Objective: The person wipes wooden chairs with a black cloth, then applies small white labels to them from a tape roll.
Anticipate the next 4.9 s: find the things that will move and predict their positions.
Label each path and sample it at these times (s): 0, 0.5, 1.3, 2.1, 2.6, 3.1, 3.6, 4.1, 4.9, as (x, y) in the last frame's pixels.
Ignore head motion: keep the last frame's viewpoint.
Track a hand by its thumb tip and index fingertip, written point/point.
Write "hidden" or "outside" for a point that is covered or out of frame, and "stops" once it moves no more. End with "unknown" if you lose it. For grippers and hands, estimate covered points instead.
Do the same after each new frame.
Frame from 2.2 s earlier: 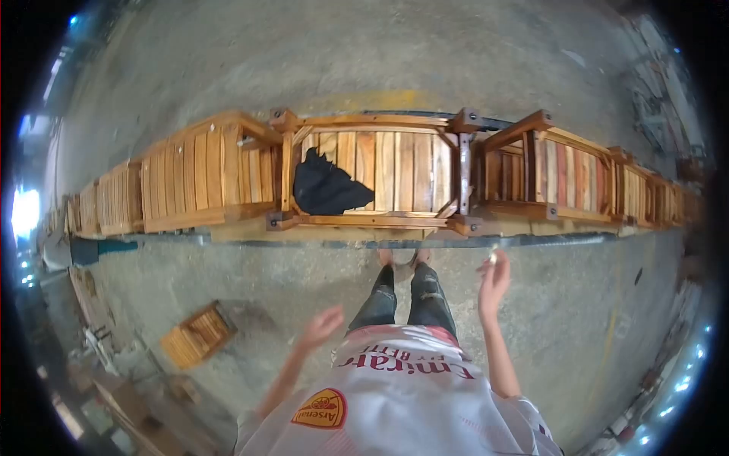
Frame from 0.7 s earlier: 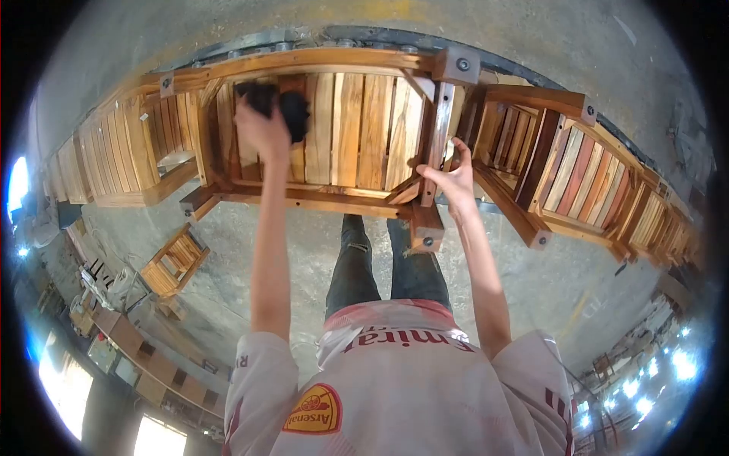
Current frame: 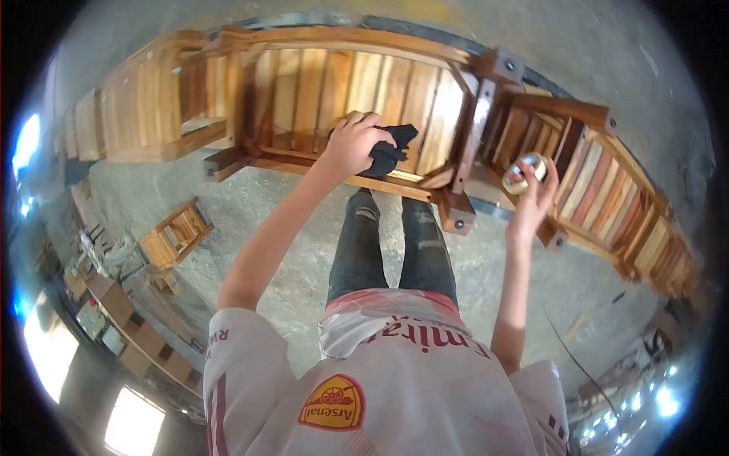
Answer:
black cloth: (385, 148) (350, 136) stops
roll of white tape: (525, 173) (402, 160) (140, 236) hidden hidden hidden (191, 91) (200, 161) (234, 268)
slatted wooden chair: (157, 100) (157, 100) (143, 106) (155, 151) (153, 146) (147, 79) (154, 86) (166, 113) (171, 105)
left hand: (363, 157)/(391, 144) (223, 214)/(217, 198) (146, 47)/(152, 48) (122, 113)/(126, 112) (122, 115)/(133, 118) (109, 101)/(123, 92) (125, 138)/(136, 133) (139, 163)/(147, 160) (218, 243)/(220, 238)
right hand: (531, 168)/(548, 158) (410, 161)/(431, 128) (136, 229)/(141, 217) (172, 102)/(189, 105) (179, 106)/(209, 105) (187, 58)/(209, 49) (183, 93)/(202, 80) (222, 116)/(236, 113) (240, 268)/(246, 259)

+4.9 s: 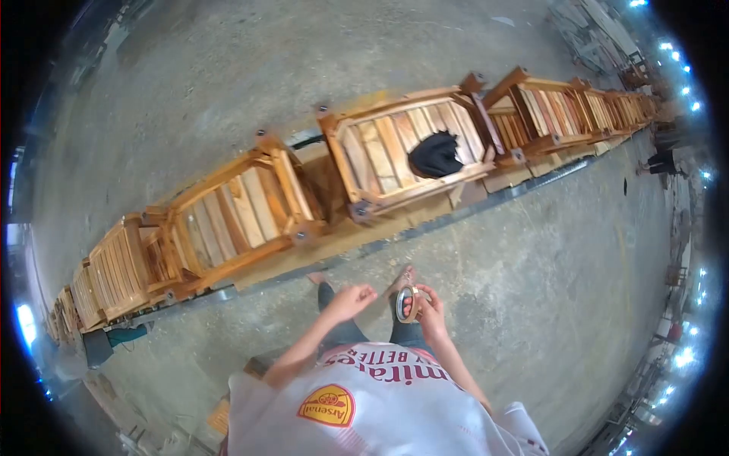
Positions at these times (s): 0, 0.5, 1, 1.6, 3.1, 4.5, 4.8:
black cloth: (435, 156) (434, 152) (375, 143) (379, 147) (400, 155) stops
roll of white tape: (408, 304) (536, 267) (538, 143) (516, 135) (450, 122) (438, 135) (446, 136)
left hand: (376, 297)/(370, 297) (457, 162)/(452, 143) (396, 138)/(386, 126) (386, 140)/(348, 124) (458, 132)/(456, 126) (347, 120)/(343, 120) (349, 123)/(344, 121)
right hand: (417, 295)/(415, 286) (543, 263)/(544, 258) (540, 139)/(541, 135) (515, 128)/(515, 126) (462, 131)/(452, 123) (448, 140)/(447, 142) (456, 142)/(455, 144)

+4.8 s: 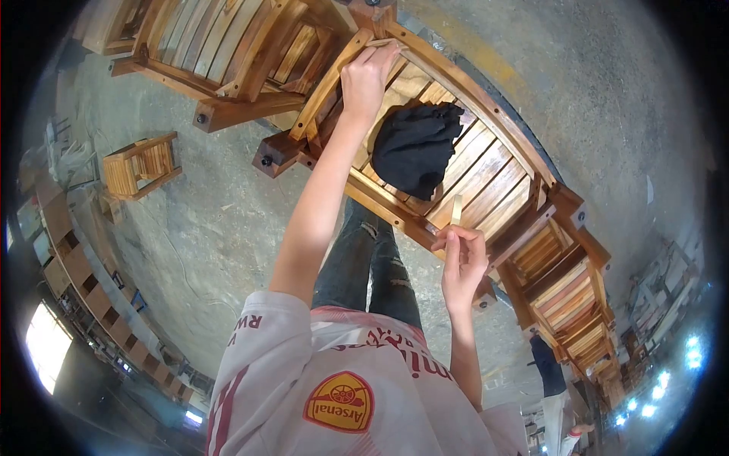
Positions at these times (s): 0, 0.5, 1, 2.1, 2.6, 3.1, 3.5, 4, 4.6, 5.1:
roll of white tape: (457, 212) (459, 227) (462, 233) (437, 133) (438, 133) (437, 132) (438, 132) (453, 161) (427, 263) (421, 285)
left hand: (397, 52)/(394, 43) (398, 54)/(392, 47) (399, 50)/(393, 47) (377, 94)/(361, 52) (391, 57)/(392, 45) (392, 55)/(387, 39) (393, 53)/(389, 41) (408, 53)/(396, 40) (406, 52)/(391, 42) (401, 49)/(388, 38)
right hand: (452, 233)/(450, 232) (454, 248)/(452, 246) (456, 255)/(455, 253) (414, 153)/(412, 137) (413, 154)/(412, 137) (411, 156)/(411, 138) (411, 155)/(411, 136) (432, 176)/(434, 164) (412, 286)/(412, 276) (410, 300)/(407, 291)

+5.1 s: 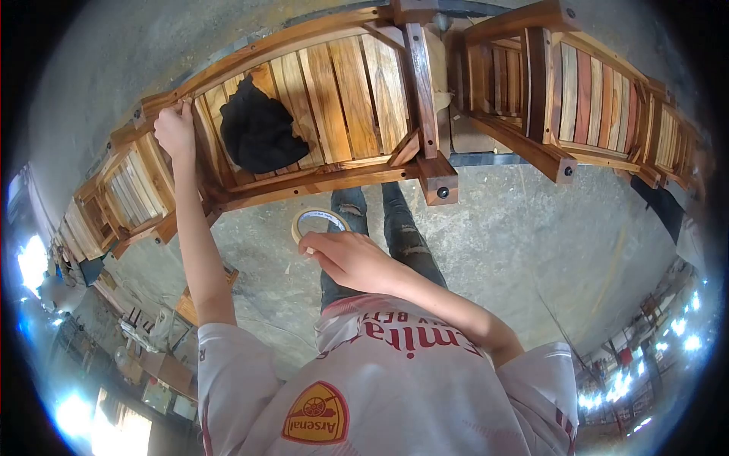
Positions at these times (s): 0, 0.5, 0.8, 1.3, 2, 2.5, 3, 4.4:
black cloth: (259, 129) (341, 145) (405, 163) (348, 144) (384, 131) (278, 135) (225, 172) (181, 167)
roll of white tape: (321, 231) (491, 189) (519, 185) (501, 177) (470, 165) (314, 144) (216, 146) (284, 131)
slatted wooden chair: (313, 108) (313, 108) (313, 108) (313, 108) (313, 108) (313, 108) (313, 108) (295, 173)
left hand: (186, 100)/(179, 103) (347, 141)/(333, 118) (409, 180)/(411, 148) (368, 133)/(363, 98) (367, 151)/(368, 118) (283, 161)/(269, 138) (225, 187)/(216, 164) (168, 172)/(161, 162)
right hand: (319, 254)/(307, 248) (482, 223)/(485, 208) (524, 202)/(530, 186) unknown

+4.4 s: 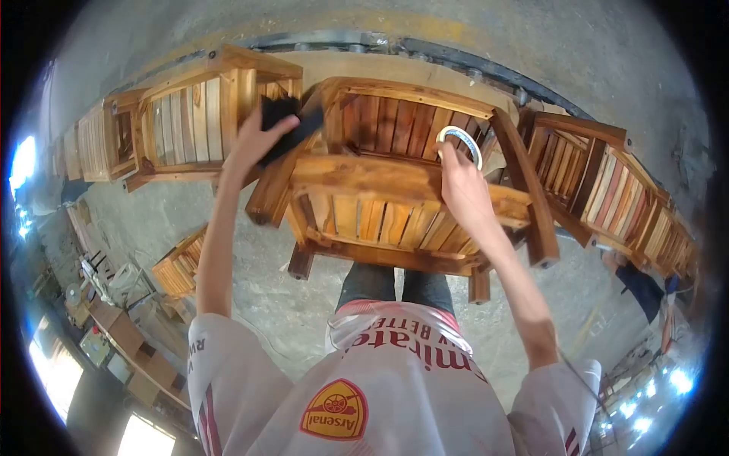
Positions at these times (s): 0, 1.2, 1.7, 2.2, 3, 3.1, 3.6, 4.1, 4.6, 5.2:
black cloth: (287, 123) (318, 133) (375, 161) (455, 191) (452, 182) (483, 205) (485, 192) (481, 215) (487, 208) (362, 35)
roll of white tape: (459, 149) hidden (538, 203) (526, 248) (496, 266) (506, 269) (527, 284) (544, 289) (550, 244) (546, 189)
slatted wooden chair: (401, 180) (415, 132) (418, 125) stops
left hand: (294, 120)/(273, 107) (315, 123)/(303, 120) (402, 192)/(375, 181) (442, 226)/(401, 198) (448, 214)/(404, 184) (483, 234)/(459, 196) (493, 239)/(506, 223) (501, 245)/(515, 243) (511, 209)/(529, 201) (374, 30)/(373, 10)
right hand: (452, 169)/(442, 148) (523, 137)/(526, 144) (548, 200)/(550, 191) (535, 248)/(542, 239) (504, 269)/(510, 258) (515, 273)/(520, 262) (533, 288)/(538, 279) (548, 293)/(552, 287) (555, 247)/(559, 241) (553, 193)/(553, 186)

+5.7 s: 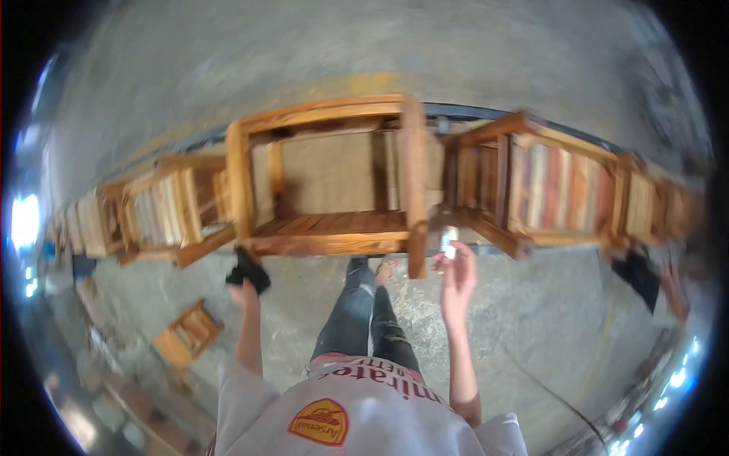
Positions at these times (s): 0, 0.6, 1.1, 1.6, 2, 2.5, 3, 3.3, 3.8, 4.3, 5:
black cloth: (248, 271) (555, 182) (551, 211) stops
roll of white tape: (448, 243) (489, 390) (443, 451) outside outside outside (444, 434) (381, 391) (260, 276) (247, 220) (256, 193)
left hand: (245, 275)/(236, 271) (593, 269)/(589, 228) (324, 448)/(328, 434) (306, 442)/(317, 417) (311, 440)/(322, 423) outside outside (368, 404)/(371, 386) (250, 288)/(249, 276) (235, 237)/(231, 234) (204, 159)/(207, 158)
right hand: (448, 258)/(451, 243) (478, 396)/(487, 388) outside/(439, 445) outside outside outside (443, 441)/(440, 423) (370, 404)/(359, 388) (264, 293)/(255, 266) (248, 236)/(247, 235) (258, 205)/(258, 205)

